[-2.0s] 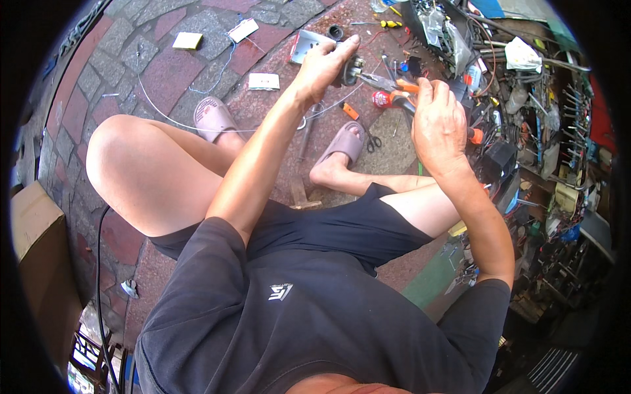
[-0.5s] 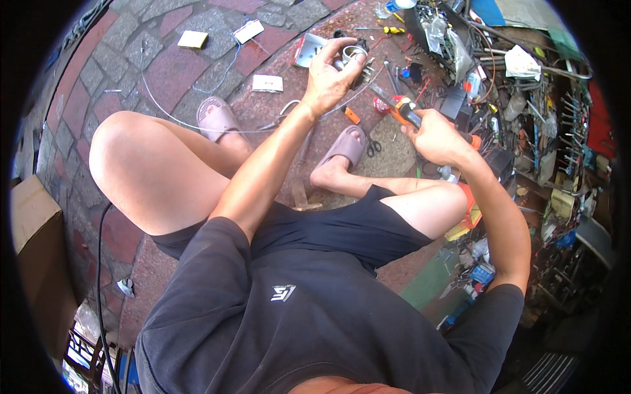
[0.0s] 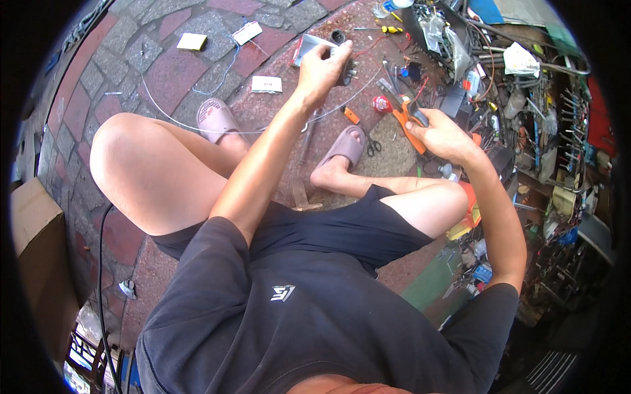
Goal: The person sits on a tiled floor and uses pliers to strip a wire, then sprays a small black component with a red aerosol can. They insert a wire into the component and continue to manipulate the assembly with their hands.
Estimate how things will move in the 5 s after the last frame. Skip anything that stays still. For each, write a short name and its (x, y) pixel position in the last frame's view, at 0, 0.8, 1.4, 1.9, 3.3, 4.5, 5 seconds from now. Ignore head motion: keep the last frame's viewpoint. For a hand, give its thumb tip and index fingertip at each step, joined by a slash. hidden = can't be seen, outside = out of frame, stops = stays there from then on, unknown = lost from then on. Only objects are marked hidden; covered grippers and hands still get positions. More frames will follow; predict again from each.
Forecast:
orange-handled needle-nose pliers: (402, 110) (394, 89) (389, 86) (389, 88) (402, 96) (399, 97) (400, 92)
dark metal carburetor body: (341, 69) (344, 77) (344, 80) (344, 83) (352, 73) stops
left hand: (351, 45)/(346, 54) (346, 48)/(347, 66) (347, 51)/(348, 65) (346, 54)/(346, 71) (355, 50)/(350, 50) (346, 57)/(355, 63) (341, 56)/(351, 58)
right hand: (407, 125)/(409, 125) (420, 94)/(419, 72) (416, 89)/(417, 69) (415, 88)/(416, 71) (424, 114)/(426, 99) (420, 109)/(425, 98) (418, 104)/(426, 92)

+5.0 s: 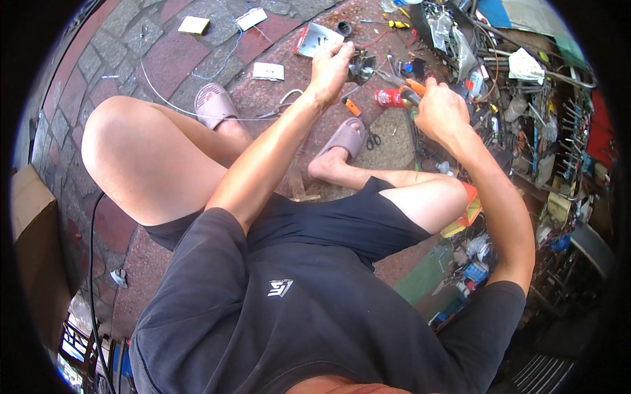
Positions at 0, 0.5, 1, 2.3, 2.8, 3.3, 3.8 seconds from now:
orange-handled needle-nose pliers: (406, 87) (411, 88) (292, 139) stops
dark metal carburetor body: (359, 68) (347, 62) (322, 37) (279, 7) (282, 7) (330, 14) (368, 37)
small metal needle pin: hidden hidden hidden hidden hidden (387, 24) (434, 53)
left hand: (348, 46)/(358, 49) (334, 37)/(343, 41) (295, 8)/(319, 15) outside outside outside outside/(377, 13)
right hand: (424, 100)/(432, 89) (428, 105)/(431, 93) (283, 139)/(289, 146) (323, 47)/(327, 45) (315, 42)/(319, 41) (379, 33)/(378, 29) (444, 67)/(439, 54)

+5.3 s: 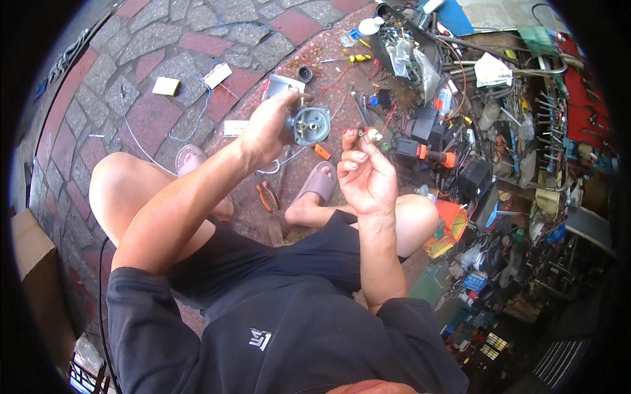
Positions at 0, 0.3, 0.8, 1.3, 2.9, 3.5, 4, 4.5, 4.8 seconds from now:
dark metal carburetor body: (309, 125) (308, 128) (314, 156) (322, 163) (327, 150) (324, 146) (325, 145) (323, 151) (307, 157)
small metal needle pin: (359, 132) (360, 133) (365, 127) (358, 123) (346, 115) (343, 115) (342, 113) (342, 117) (342, 118)
left hand: (291, 92)/(309, 100) (293, 95)/(309, 102) (320, 118)/(321, 126) (332, 130)/(340, 126) (326, 120)/(330, 121) (324, 119)/(327, 120) (322, 117)/(325, 118) (319, 124)/(319, 121) (315, 130)/(316, 125)
right hand: (368, 142)/(364, 128) (371, 140)/(364, 128) (360, 138)/(373, 125) (360, 130)/(367, 122) (352, 119)/(345, 118) (349, 121)/(348, 118) (348, 120)/(347, 117) (346, 120)/(342, 128) (339, 119)/(337, 137)

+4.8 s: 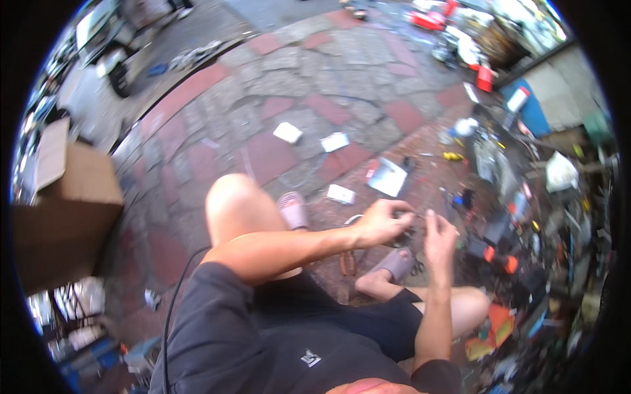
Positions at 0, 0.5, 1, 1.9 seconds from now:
dark metal carburetor body: (399, 236) (392, 242) (381, 231) (385, 211)
small metal needle pin: (432, 213) (432, 215) (399, 219) hidden
left hand: (412, 216)/(413, 213) (405, 224)/(405, 224) (401, 204)/(394, 209) (388, 188)/(385, 194)
right hand: (430, 212)/(425, 227) (438, 210)/(424, 223) (399, 224)/(402, 219) (377, 226)/(382, 225)

